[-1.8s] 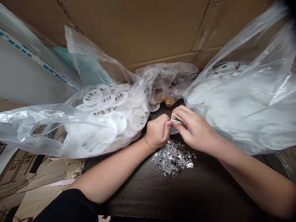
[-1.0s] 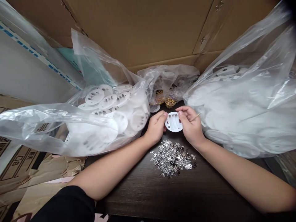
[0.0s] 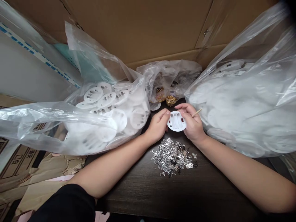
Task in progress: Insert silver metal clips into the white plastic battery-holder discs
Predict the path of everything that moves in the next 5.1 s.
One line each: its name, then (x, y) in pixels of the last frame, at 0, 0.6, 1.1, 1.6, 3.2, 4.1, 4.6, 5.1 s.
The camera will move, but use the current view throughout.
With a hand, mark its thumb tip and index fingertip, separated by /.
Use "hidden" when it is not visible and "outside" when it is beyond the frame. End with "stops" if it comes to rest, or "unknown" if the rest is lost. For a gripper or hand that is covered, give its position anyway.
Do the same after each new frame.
white plastic battery-holder disc: (177, 121) (174, 119) (175, 117) hidden (117, 88) stops
white plastic battery-holder disc: hidden hidden hidden hidden (227, 78) (171, 117) (174, 116) (169, 110)
thin wooden stick: (196, 113) (193, 113) (191, 121) (118, 73) hidden (189, 112) (191, 112) (193, 112)
left hand: (172, 111)/(170, 121) (171, 109)/(169, 116) (166, 107)/(171, 113) (169, 111)/(170, 120) (162, 107)/(172, 115) (169, 109)/(166, 109) (165, 110)/(167, 106) (166, 114)/(169, 109)
right hand: (179, 111)/(176, 109) (177, 109)/(175, 109) (182, 111)/(180, 107) (109, 65)/(107, 63) (244, 84)/(254, 75) (177, 110)/(171, 108) (176, 109)/(174, 108) (176, 110)/(178, 113)

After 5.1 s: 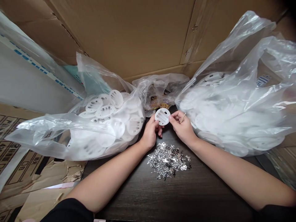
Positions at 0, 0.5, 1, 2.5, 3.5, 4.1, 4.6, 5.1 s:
white plastic battery-holder disc: (162, 117) (161, 122) (159, 121) (158, 120) (162, 127) stops
thin wooden stick: (183, 117) (176, 124) (172, 139) (175, 125) (180, 126) (179, 125) stops
small silver metal clip: hidden hidden (161, 132) (162, 124) (166, 120) (165, 119) stops
left hand: (160, 120)/(163, 116) (155, 114)/(164, 122) (152, 114)/(157, 118) (151, 112)/(160, 116) (154, 115)/(166, 122) stops
right hand: (168, 116)/(171, 119) (166, 120)/(173, 130) (162, 136)/(169, 140) (165, 125)/(165, 125) (169, 120)/(166, 118) (168, 121)/(166, 119) (167, 122)/(166, 119) (166, 123)/(165, 121)

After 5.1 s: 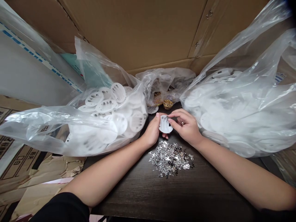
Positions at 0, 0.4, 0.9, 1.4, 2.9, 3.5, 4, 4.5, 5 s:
thin wooden stick: (182, 123) (182, 122) (181, 122) (181, 123) (182, 124) (180, 130) (185, 113) (182, 108) (177, 110)
right hand: (170, 120)/(169, 118) (170, 120)/(170, 117) (170, 120)/(168, 118) (170, 120)/(168, 117) (175, 119)/(167, 119) (174, 122)/(168, 123) (194, 93)/(191, 117) (174, 103)/(181, 116) (173, 107)/(180, 118)

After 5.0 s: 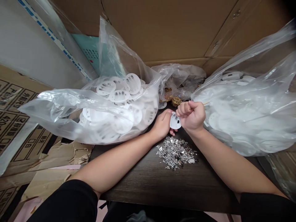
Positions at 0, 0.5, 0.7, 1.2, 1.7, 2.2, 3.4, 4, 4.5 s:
thin wooden stick: (192, 106) (198, 106) (196, 106) (194, 109) (190, 108) (189, 105) (192, 104) (189, 105) (192, 113)
right hand: (189, 102)/(192, 114) (191, 99)/(193, 113) (188, 101)/(191, 114) (186, 102)/(190, 115) (183, 101)/(187, 113) (186, 98)/(190, 109) (182, 100)/(188, 112) (193, 92)/(195, 107) (183, 109)/(179, 111)

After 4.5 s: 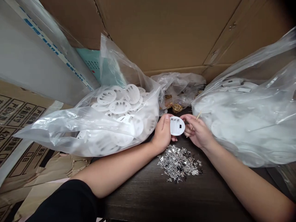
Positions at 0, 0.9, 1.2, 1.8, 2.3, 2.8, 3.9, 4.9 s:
white plastic battery-holder disc: (177, 126) (178, 125) (178, 126) (179, 128) stops
thin wooden stick: (195, 121) (196, 119) (196, 120) (189, 124) (186, 119) (190, 117) (180, 161) (193, 149)
left hand: (170, 114)/(175, 119) (172, 115)/(175, 119) (173, 115)/(176, 120) (178, 117)/(178, 119) (179, 119)/(178, 120) (179, 117)/(179, 119) (178, 116)/(180, 123) (177, 116)/(179, 125)
right hand: (186, 117)/(182, 119) (182, 120)/(178, 119) (181, 120)/(179, 121) (180, 122)/(180, 126) (179, 121)/(182, 128) (181, 119)/(183, 124) (181, 155)/(180, 156) (183, 148)/(182, 149)

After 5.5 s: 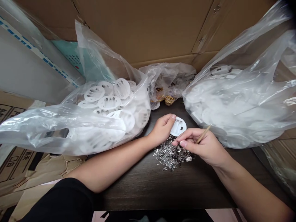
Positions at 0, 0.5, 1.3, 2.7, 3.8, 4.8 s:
white plastic battery-holder disc: (178, 126) (180, 129) (173, 122) (169, 119) stops
thin wooden stick: (203, 136) (203, 138) (202, 129) (187, 116) (182, 119) (173, 123)
small silver metal clip: (178, 144) (178, 146) (179, 123) (171, 109) (167, 111) hidden
left hand: (178, 115)/(178, 124) (179, 118)/(180, 126) (171, 112)/(174, 117) (162, 108)/(170, 113) (160, 107)/(172, 115) (160, 108)/(168, 113)
right hand: (179, 144)/(176, 142) (179, 147)/(176, 144) (181, 125)/(179, 122) (173, 111)/(171, 107) (170, 114)/(167, 111) (167, 117)/(167, 113)

